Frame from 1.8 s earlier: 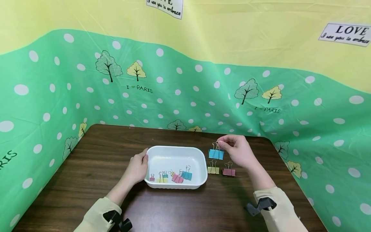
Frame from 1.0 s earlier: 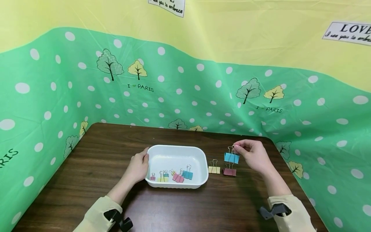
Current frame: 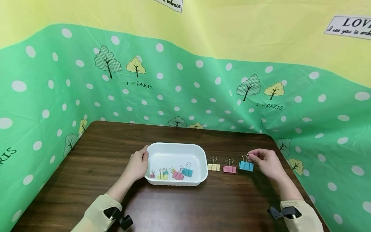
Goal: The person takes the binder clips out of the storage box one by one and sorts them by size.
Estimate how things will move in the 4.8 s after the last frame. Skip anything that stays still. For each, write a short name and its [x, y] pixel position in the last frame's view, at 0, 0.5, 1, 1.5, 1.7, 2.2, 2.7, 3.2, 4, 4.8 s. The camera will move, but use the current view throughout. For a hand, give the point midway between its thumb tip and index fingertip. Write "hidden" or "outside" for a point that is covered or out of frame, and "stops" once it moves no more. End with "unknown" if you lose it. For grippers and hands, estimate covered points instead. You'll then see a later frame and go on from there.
right hand: [256, 156] [256, 161] [256, 161] [257, 148] [249, 144] [215, 145] [194, 152] [191, 155] [191, 163] [192, 163]

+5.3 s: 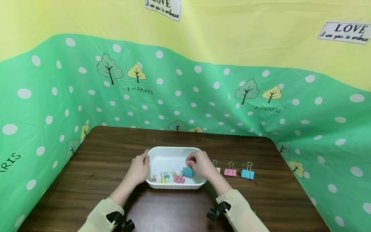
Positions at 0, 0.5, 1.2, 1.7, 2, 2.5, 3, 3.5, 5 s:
medium blue binder clip: [188, 171] [190, 169] [191, 166] [190, 165] [192, 163] [198, 161] [212, 163] [219, 168] [215, 186]
right hand: [192, 164] [195, 161] [195, 160] [196, 158] [197, 156] [204, 153] [219, 155] [226, 161] [219, 179]

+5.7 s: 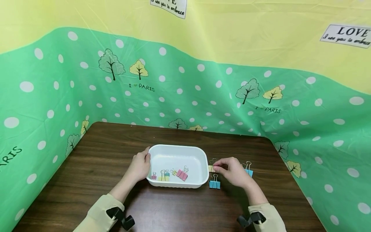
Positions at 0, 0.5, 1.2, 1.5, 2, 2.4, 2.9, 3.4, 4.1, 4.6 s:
medium pink binder clip: [183, 174] [183, 174] [183, 174] [183, 174] [183, 174] [183, 174] [182, 175] [184, 171] [195, 163] [212, 162]
right hand: [219, 169] [212, 162] [193, 160] [193, 160] [191, 164] [191, 168] [190, 169] [192, 165] [203, 155] [221, 156]

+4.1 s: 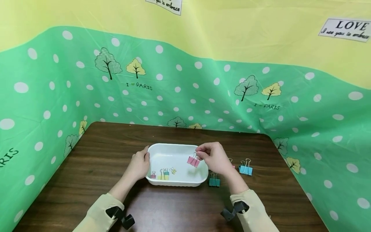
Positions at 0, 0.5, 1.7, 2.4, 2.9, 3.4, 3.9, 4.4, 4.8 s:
medium pink binder clip: [194, 161] [211, 160] [234, 176] [233, 183] stops
right hand: [202, 153] [221, 154] [242, 169] [240, 177] [240, 175] [234, 166] [203, 157] [183, 159] [173, 163]

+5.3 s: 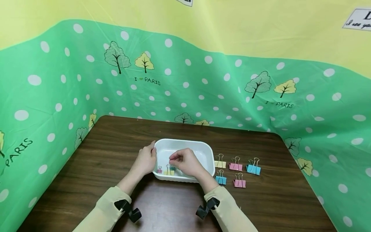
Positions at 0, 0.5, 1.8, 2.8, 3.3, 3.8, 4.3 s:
medium yellow binder clip: [169, 172] [169, 172] [170, 170] [171, 166] [177, 161] [185, 161] [202, 160]
right hand: [174, 163] [173, 165] [175, 164] [177, 159] [184, 153] [190, 154] [208, 153]

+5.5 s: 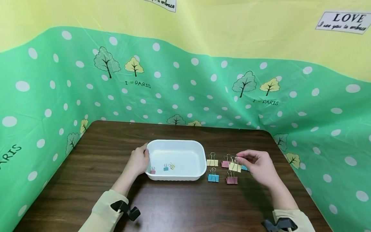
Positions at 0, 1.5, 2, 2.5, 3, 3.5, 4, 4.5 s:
medium yellow binder clip: [235, 166] [248, 181] stops
right hand: [243, 159] [255, 173] [257, 166] [241, 159] [207, 154] [189, 155] [177, 157] [176, 159]

